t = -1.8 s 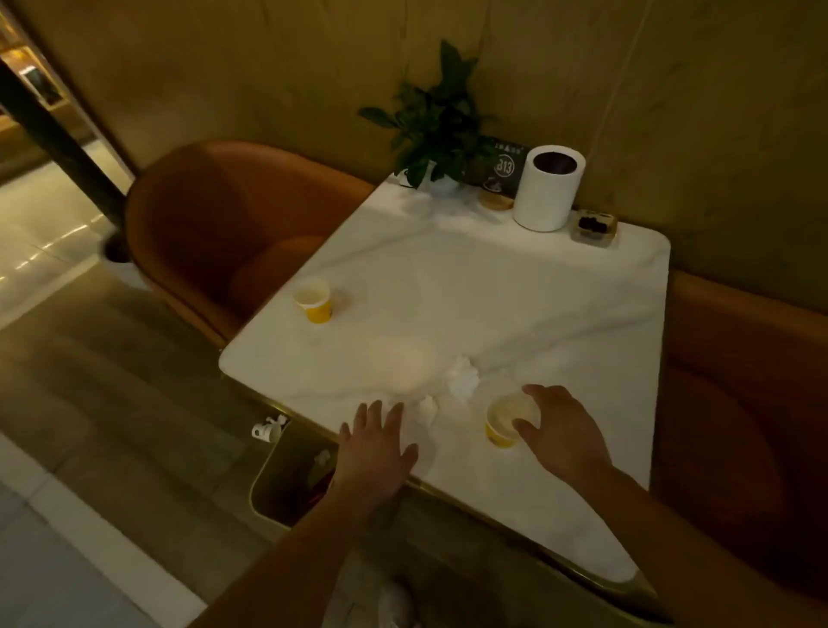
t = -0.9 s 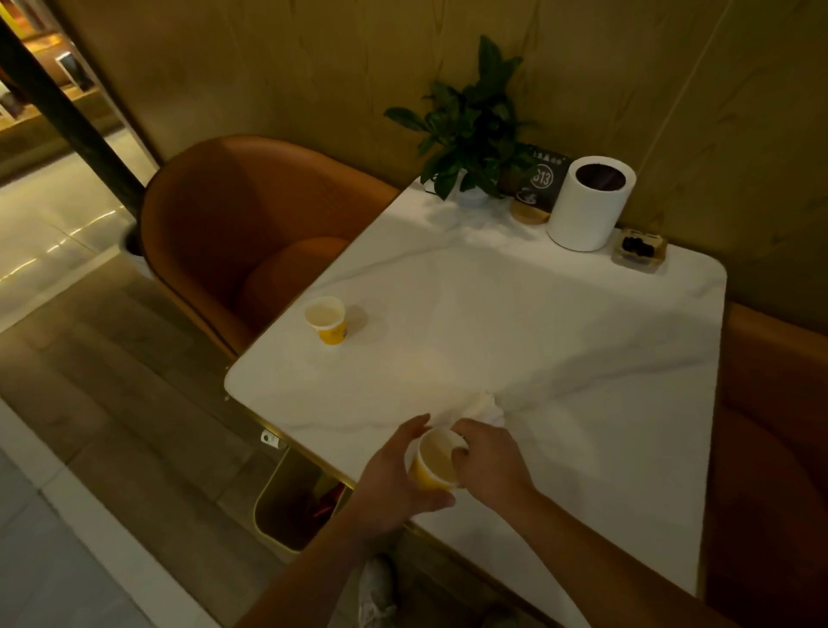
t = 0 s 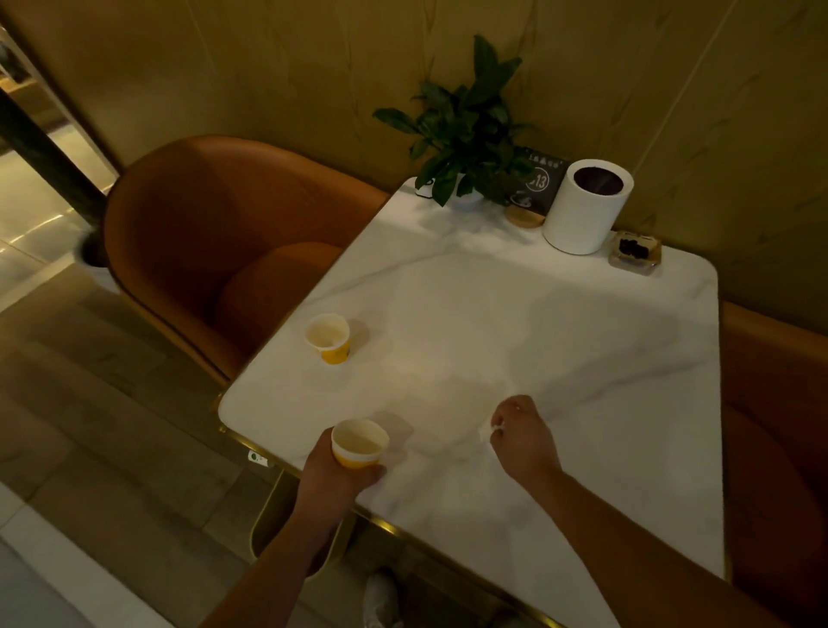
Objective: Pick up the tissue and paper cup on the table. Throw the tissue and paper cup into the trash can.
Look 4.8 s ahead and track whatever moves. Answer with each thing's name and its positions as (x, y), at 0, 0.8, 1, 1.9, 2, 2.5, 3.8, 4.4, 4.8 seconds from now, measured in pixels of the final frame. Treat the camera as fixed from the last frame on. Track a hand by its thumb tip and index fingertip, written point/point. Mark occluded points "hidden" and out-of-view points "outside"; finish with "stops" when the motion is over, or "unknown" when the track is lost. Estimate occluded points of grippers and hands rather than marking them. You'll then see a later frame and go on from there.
yellow paper cup: (358, 444) (305, 408) (290, 396) (246, 416) (224, 438) (180, 535) (262, 527) (277, 515) hidden
yellow paper cup: (330, 338) (330, 338) (325, 338) (293, 347) (276, 367) (218, 453) (292, 499) (296, 495) (279, 489)
crumpled white tissues: (489, 431) (383, 350) (345, 347) (328, 364) (314, 379) (266, 448) (322, 502) (329, 496) hidden
left hand: (383, 474)/(356, 438) (334, 428)/(300, 400) (319, 414)/(284, 386) (272, 435)/(240, 411) (256, 452)/(225, 433) (220, 546)/(182, 528) (274, 534)/(256, 524) (291, 527)/(266, 512) (270, 519)/(259, 512)
right hand: (501, 435)/(496, 428) (380, 354)/(369, 349) (326, 353)/(325, 323) (291, 363)/(300, 357) (278, 381)/(288, 374) (226, 467)/(236, 458) (293, 507)/(303, 502) (297, 508)/(310, 488) (301, 507)/(304, 505)

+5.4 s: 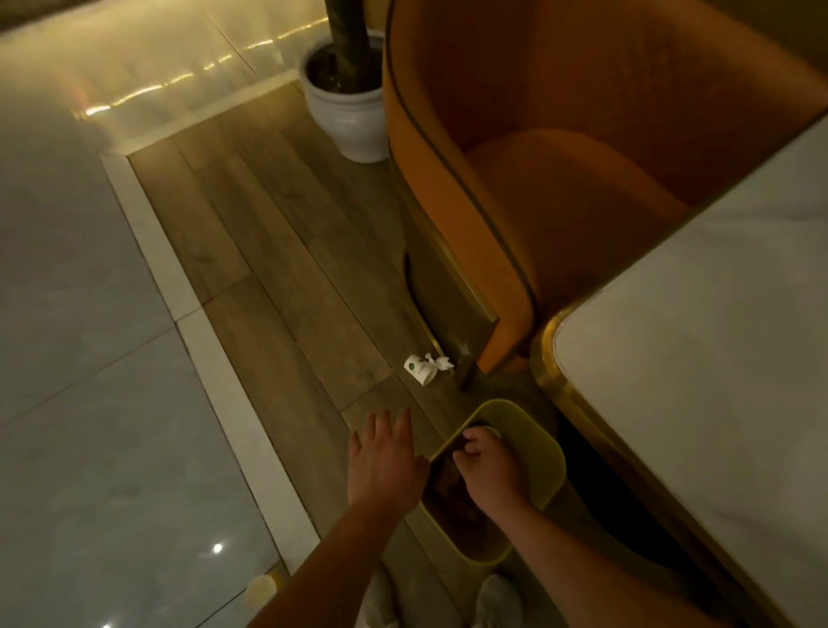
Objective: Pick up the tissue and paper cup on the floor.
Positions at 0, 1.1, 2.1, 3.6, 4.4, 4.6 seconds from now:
white paper cup with green logo: (420, 369) (420, 369) (411, 369) (443, 461) (462, 509) (462, 509)
crumpled white tissue: (441, 363) (441, 363) (433, 369) (505, 489) (501, 477) (501, 477)
left hand: (425, 452)/(403, 398) (386, 371)/(384, 343) (411, 377)/(408, 356) (444, 471)/(443, 426) (456, 536)/(447, 481) (421, 559)/(405, 501)
right hand: (457, 449)/(461, 433) (416, 363)/(424, 356) (428, 366)/(427, 360) (489, 477)/(485, 470) (498, 518)/(493, 512) (469, 536)/(466, 524)

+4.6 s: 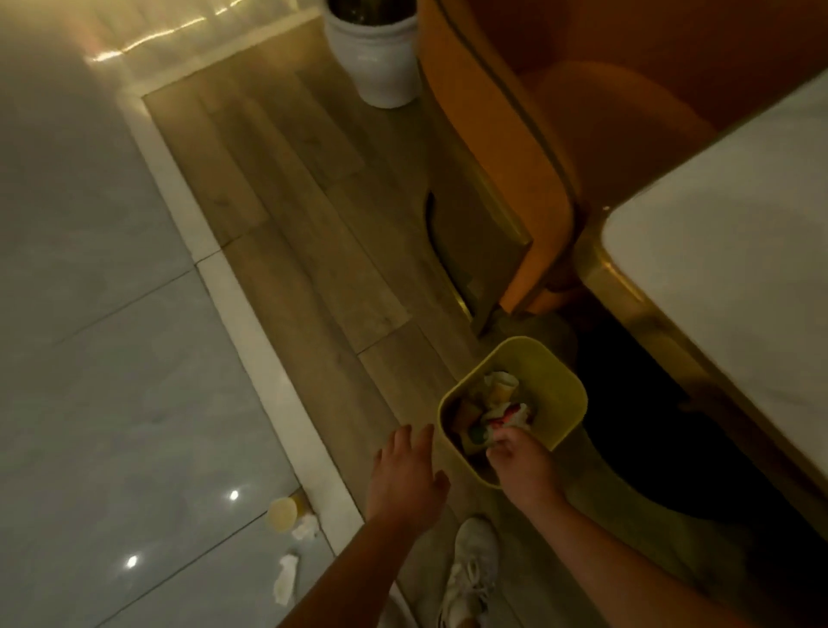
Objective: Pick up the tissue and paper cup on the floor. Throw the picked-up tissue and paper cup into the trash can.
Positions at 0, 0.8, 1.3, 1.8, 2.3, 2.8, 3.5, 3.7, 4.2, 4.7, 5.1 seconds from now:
yellow paper cup: (287, 511) (287, 511) (287, 511) (287, 511) (287, 511) (287, 511) (287, 511) (284, 514) (241, 554) (242, 573) (244, 571)
paper cup: hidden hidden outside outside outside outside (250, 593) (246, 594) (240, 607) stops
small crumpled white tissue: (305, 527) (305, 527) (305, 527) (305, 527) (304, 561) (296, 531) (285, 491) (300, 501) (266, 531) (261, 555) (253, 550)
long crumpled white tissue: (285, 579) (285, 579) (285, 579) (285, 579) (285, 579) (312, 584) (299, 497) (304, 498) (269, 528) (265, 552) (262, 547)
left hand: (445, 466)/(430, 416) (255, 625)/(229, 590) outside outside/(271, 614) outside/(250, 623) outside/(230, 613) (272, 583)/(232, 568) (269, 584)/(227, 573) (263, 596)/(226, 583) (264, 594)/(225, 580) (263, 588)/(218, 575)
right hand: (491, 451)/(488, 441) (295, 529)/(295, 515) (292, 565)/(288, 554) (309, 556)/(295, 557) (304, 567)/(294, 570) (307, 586)/(303, 581) (274, 519)/(278, 499) (279, 515)/(288, 505) (240, 544)/(248, 546) (235, 573)/(244, 570) (231, 568)/(241, 558)

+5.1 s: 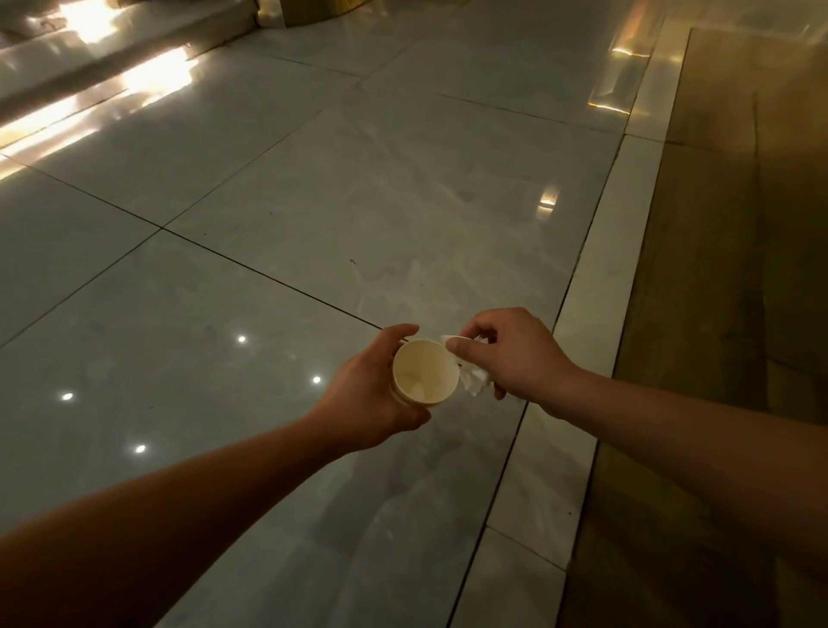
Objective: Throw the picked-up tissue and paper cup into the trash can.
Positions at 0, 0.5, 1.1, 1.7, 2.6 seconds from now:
yellow paper cup: (426, 372) (450, 344) outside hidden hidden
paper cup: (414, 399) (458, 361) hidden hidden hidden
small crumpled white tissue: (468, 363) (533, 358) outside hidden hidden
long crumpled white tissue: (474, 377) (531, 372) outside hidden hidden
left hand: (432, 416)/(417, 328) (472, 386)/(440, 303) outside unknown
right hand: (449, 336)/(461, 346) (531, 318)/(535, 337) outside unknown

